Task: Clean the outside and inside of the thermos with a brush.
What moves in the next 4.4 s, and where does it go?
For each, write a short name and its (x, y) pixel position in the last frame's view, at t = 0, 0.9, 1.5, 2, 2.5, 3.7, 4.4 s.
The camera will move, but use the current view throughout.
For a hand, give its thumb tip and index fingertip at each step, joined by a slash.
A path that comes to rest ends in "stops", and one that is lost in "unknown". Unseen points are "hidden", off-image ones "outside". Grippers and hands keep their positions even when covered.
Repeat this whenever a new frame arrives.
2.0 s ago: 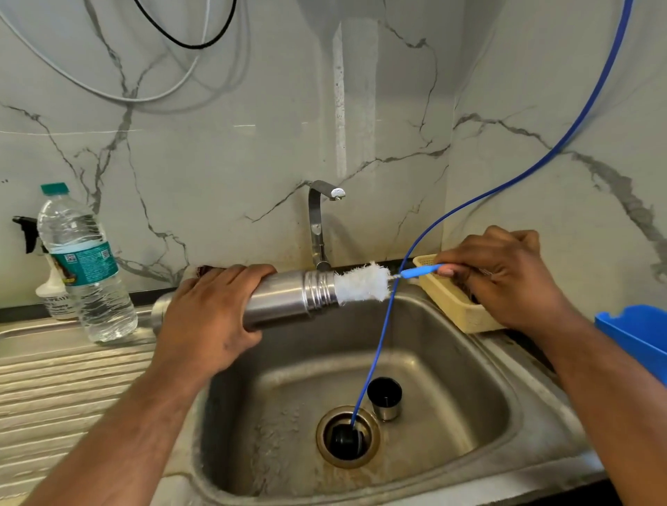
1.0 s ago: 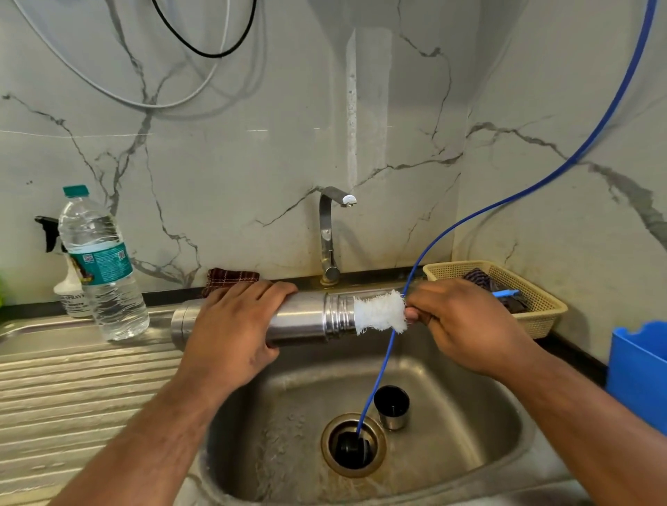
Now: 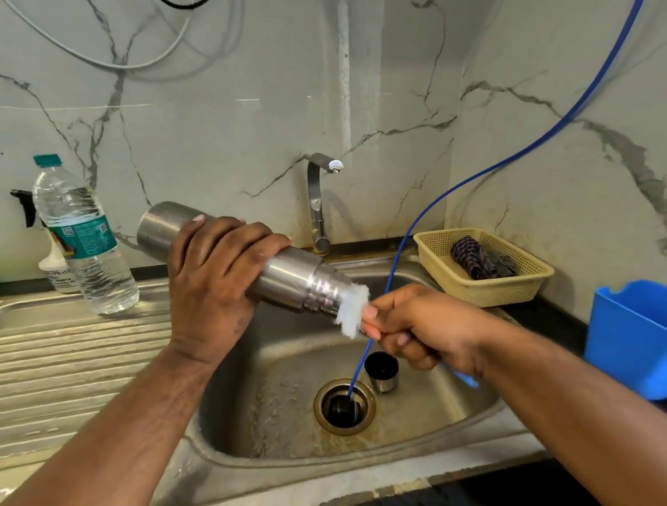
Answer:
blue and white bottle brush: (356, 311) (363, 295) (349, 302) (353, 289) stops
left hand: (258, 264)/(277, 234) (260, 288)/(283, 236) (252, 297)/(272, 241) (260, 302)/(278, 244) (263, 304)/(277, 245) (265, 309)/(283, 248) (260, 310)/(280, 249)
right hand: (363, 318)/(376, 336) (377, 283)/(390, 322) (365, 292)/(370, 324) (367, 288)/(381, 309) (363, 302)/(373, 301) (353, 307)/(367, 299) (354, 308)/(363, 293)

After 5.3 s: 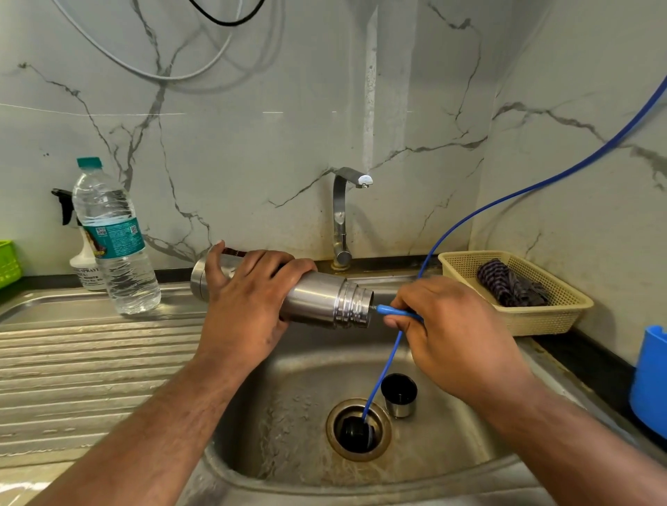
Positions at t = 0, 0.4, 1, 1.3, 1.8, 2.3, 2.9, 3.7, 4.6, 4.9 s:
stainless steel thermos: (287, 294) (270, 283) (301, 300) (276, 287) (289, 309) (287, 299) (314, 331) (292, 300) (286, 304) (285, 304)
blue and white bottle brush: (381, 310) (383, 314) (391, 300) (378, 309) (387, 307) (376, 345) (396, 300) (381, 329) (372, 332) (366, 328)
left hand: (286, 324)/(305, 267) (277, 313)/(289, 257) (302, 336)/(315, 271) (280, 316)/(294, 257) (299, 341)/(310, 276) (272, 337)/(304, 278) (324, 368)/(326, 296) (291, 336)/(312, 276) (284, 350)/(306, 287) (282, 350)/(306, 289)
right hand: (392, 313)/(405, 324) (413, 310)/(431, 351) (406, 305)/(408, 298) (406, 304)/(423, 333) (400, 313)/(406, 301) (381, 328)/(379, 370) (408, 290)/(405, 287) (385, 320)/(393, 348) (361, 341)/(377, 332) (365, 333)/(387, 351)

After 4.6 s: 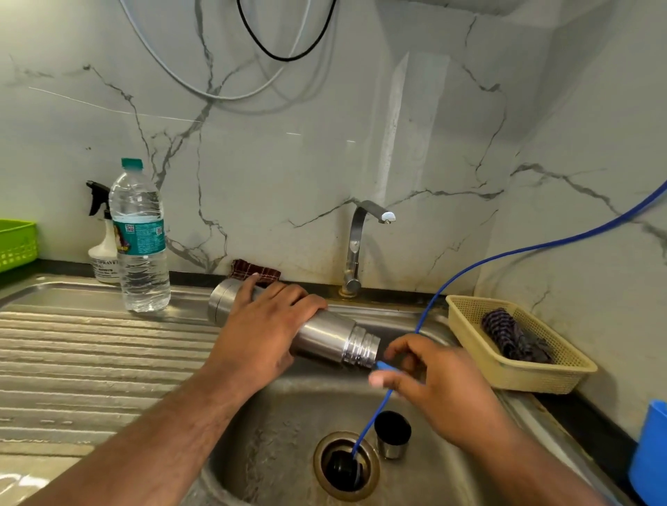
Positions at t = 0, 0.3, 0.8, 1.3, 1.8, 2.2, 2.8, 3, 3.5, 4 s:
stainless steel thermos: (298, 326) (297, 325) (300, 322) (286, 321) (280, 309) (277, 320) (279, 316) (281, 317) (301, 310) (329, 382)
blue and white bottle brush: (381, 366) (376, 361) (398, 349) (398, 333) (400, 330) (406, 330) (406, 334) (403, 351) (402, 378) (405, 373)
left hand: (288, 371)/(320, 311) (287, 371)/(319, 313) (296, 373)/(322, 307) (289, 366)/(308, 301) (280, 358)/(298, 289) (292, 348)/(309, 285) (278, 359)/(299, 295) (279, 361)/(305, 301) (291, 342)/(330, 295) (333, 416)/(351, 350)
right hand: (370, 374)/(386, 367) (374, 366)/(394, 387) (401, 362)/(404, 349) (433, 337)/(430, 329) (441, 334)/(437, 336) (453, 332)/(448, 325) (450, 338)/(443, 335) (435, 352)/(433, 352) (419, 382)/(426, 421) (409, 378)/(408, 363)

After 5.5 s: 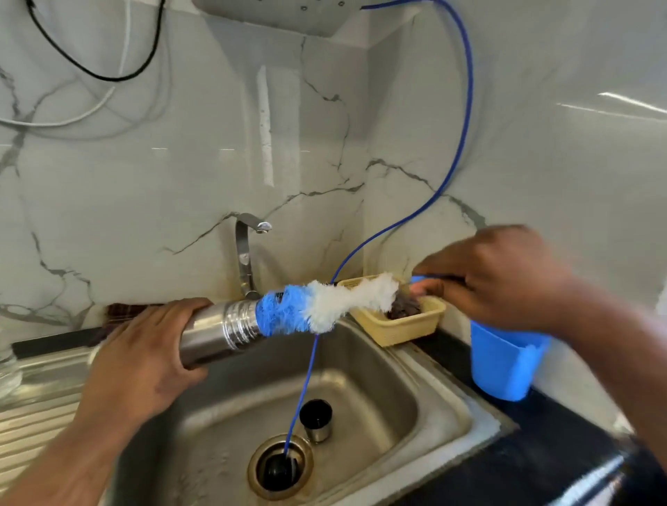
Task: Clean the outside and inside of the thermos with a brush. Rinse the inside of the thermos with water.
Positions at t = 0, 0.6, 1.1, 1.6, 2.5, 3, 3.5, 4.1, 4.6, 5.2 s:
stainless steel thermos: (185, 340) (277, 366) (283, 377) (282, 376) (279, 369) (226, 362) (279, 353) (283, 361) (277, 368) (278, 364)
blue and white bottle brush: (356, 296) (468, 286) (533, 280) (521, 274) (483, 225) stops
left hand: (197, 387)/(199, 312) (298, 407)/(278, 352) (302, 414)/(282, 352) (300, 411)/(281, 350) (304, 400)/(279, 337) (262, 361)/(223, 330) (250, 328)/(240, 311) (243, 299)/(258, 269) (245, 312)/(240, 277) (265, 307)/(253, 281)

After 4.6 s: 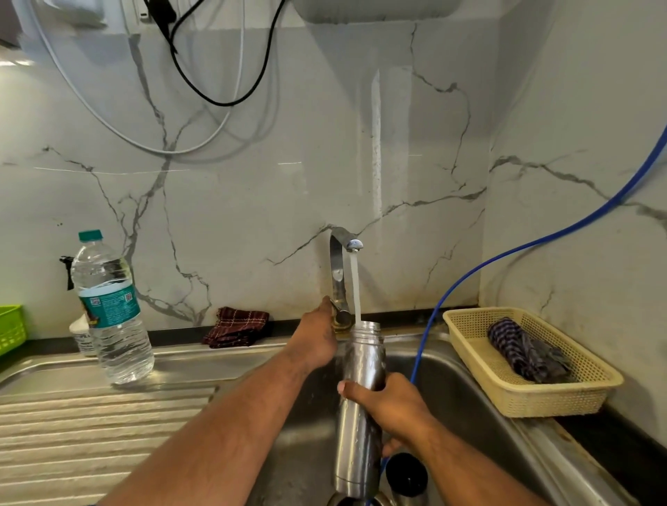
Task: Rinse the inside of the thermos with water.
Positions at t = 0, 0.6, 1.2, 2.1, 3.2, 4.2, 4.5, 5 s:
stainless steel thermos: (361, 411) (362, 405) (352, 368) (362, 366) (361, 346) (360, 356) (355, 352) (350, 380)
left hand: (333, 335)/(331, 295) (353, 333)/(344, 301) (344, 391)/(327, 346) (382, 296)/(344, 290) (368, 278)/(352, 278) (362, 296)/(349, 281) (339, 292)/(326, 302) (365, 396)/(335, 418)
right hand: (340, 383)/(365, 385) (345, 382)/(367, 382) (376, 350)/(405, 348) (342, 405)/(361, 398) (344, 386)/(370, 359) (343, 404)/(364, 363) (346, 390)/(372, 343) (360, 339)/(387, 319)

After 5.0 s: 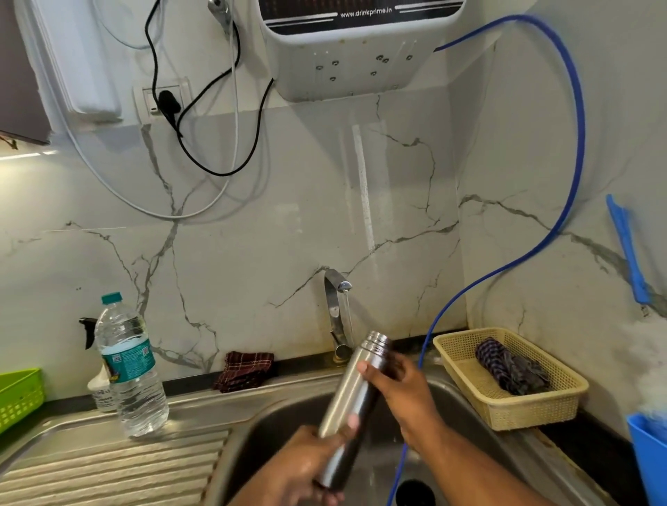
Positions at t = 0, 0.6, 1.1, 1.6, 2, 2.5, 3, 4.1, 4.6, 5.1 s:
stainless steel thermos: (351, 409) (356, 415) (355, 409) (354, 427) (359, 419) (356, 422) (354, 388) (352, 391) (363, 420) (362, 422)
left hand: (365, 422)/(341, 449) (369, 463)/(350, 433) (351, 459)/(322, 423) (348, 457)/(322, 421) (351, 465)/(319, 423) (363, 481)/(333, 421) (343, 466)/(324, 409) (329, 408)/(317, 410) (355, 451)/(349, 447) (338, 440)/(332, 435)
right hand: (357, 370)/(380, 349) (330, 420)/(358, 381) (333, 415)/(363, 378) (332, 424)/(358, 384) (338, 425)/(361, 384) (334, 431)/(352, 379) (352, 358)/(371, 361) (351, 379)/(372, 373) (340, 435)/(364, 386) (341, 438)/(366, 388)

